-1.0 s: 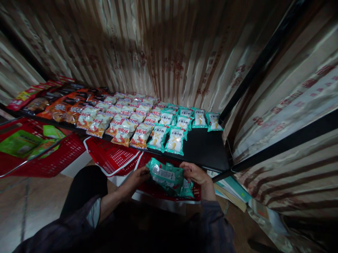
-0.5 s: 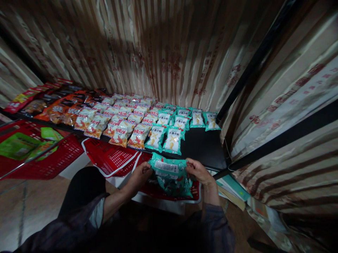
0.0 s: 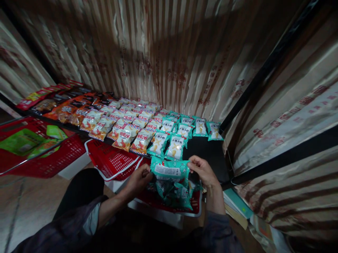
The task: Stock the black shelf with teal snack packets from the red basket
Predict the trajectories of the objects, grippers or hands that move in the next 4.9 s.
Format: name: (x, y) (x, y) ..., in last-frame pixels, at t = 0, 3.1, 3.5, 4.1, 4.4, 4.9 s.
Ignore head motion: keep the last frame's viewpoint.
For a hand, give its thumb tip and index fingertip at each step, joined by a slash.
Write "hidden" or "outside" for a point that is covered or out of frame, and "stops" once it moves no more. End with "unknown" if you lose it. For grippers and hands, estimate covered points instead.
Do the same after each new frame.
teal snack packet: (170, 170) (175, 144) (178, 145) (179, 142) (180, 142) (184, 142)
left hand: (155, 175)/(149, 176) (169, 130)/(165, 131) (174, 127)/(171, 132) (168, 125)/(167, 128) (168, 123)/(167, 128) (172, 124)/(169, 128)
right hand: (186, 164)/(189, 166) (186, 153)/(185, 151) (188, 152)/(188, 149) (191, 151)/(191, 153) (190, 151)/(190, 153) (196, 150)/(195, 149)

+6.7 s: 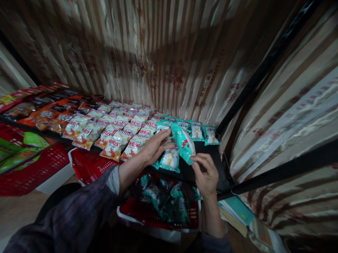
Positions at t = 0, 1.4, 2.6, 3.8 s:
teal snack packet: (184, 143) (177, 166) (182, 144) (204, 152)
left hand: (173, 131)/(173, 133) (186, 155)/(182, 148) (179, 151)/(179, 150) (201, 162)/(200, 155)
right hand: (194, 161)/(190, 161) (199, 156)/(197, 157) (190, 160)/(190, 155) (210, 163)/(209, 159)

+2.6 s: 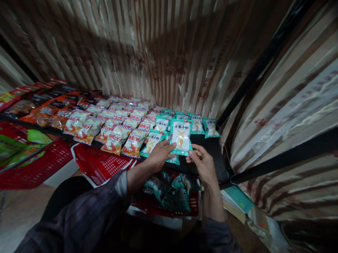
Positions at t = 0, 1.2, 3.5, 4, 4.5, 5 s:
teal snack packet: (181, 136) (203, 144) (198, 129) stops
left hand: (178, 143)/(178, 143) (200, 153)/(199, 147) unknown
right hand: (189, 151)/(190, 147) (209, 154)/(209, 151) (203, 139)/(202, 138) (201, 140)/(202, 136) (201, 134)/(203, 130) (199, 135)/(201, 128)

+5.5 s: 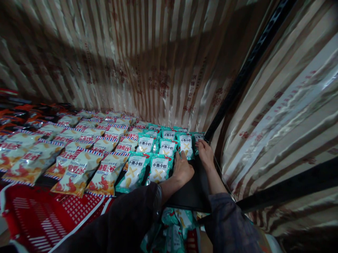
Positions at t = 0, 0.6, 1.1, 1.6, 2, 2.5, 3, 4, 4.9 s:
left hand: (188, 167)/(181, 151) (187, 167)/(180, 151) (188, 166)/(181, 150) (188, 165)/(180, 151) (189, 166)/(180, 151) (189, 170)/(181, 155) (187, 168)/(180, 154) (191, 156)/(178, 149) (190, 157)/(179, 151)

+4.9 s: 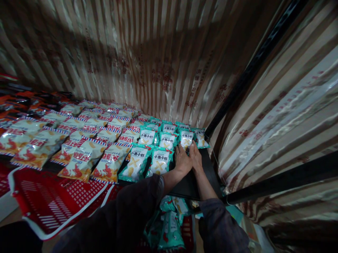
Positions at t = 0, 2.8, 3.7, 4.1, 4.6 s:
teal snack packet: (186, 139) (176, 149) stops
teal snack packet: hidden (145, 218) (122, 246) (122, 250) outside
right hand: (193, 144)/(190, 141) (159, 227)/(153, 207) (151, 203)/(152, 201) (149, 197)/(151, 202) (136, 192)/(142, 198)

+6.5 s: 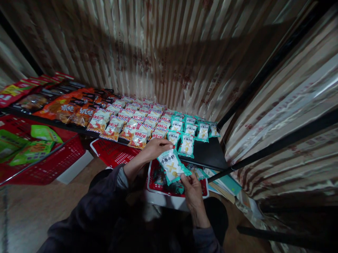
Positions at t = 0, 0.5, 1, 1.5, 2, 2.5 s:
teal snack packet: (172, 166) (174, 166) (174, 164) (173, 163) (173, 162) (180, 157)
left hand: (173, 147)/(173, 148) (171, 141)/(172, 144) (172, 139)/(172, 143) (171, 139)/(171, 143) (171, 139)/(170, 143) (175, 140)/(174, 140)
right hand: (182, 175)/(182, 174) (183, 175)/(183, 173) (185, 173)/(184, 174) (183, 174)/(184, 173) (183, 173)/(185, 172) (193, 175)/(194, 174)

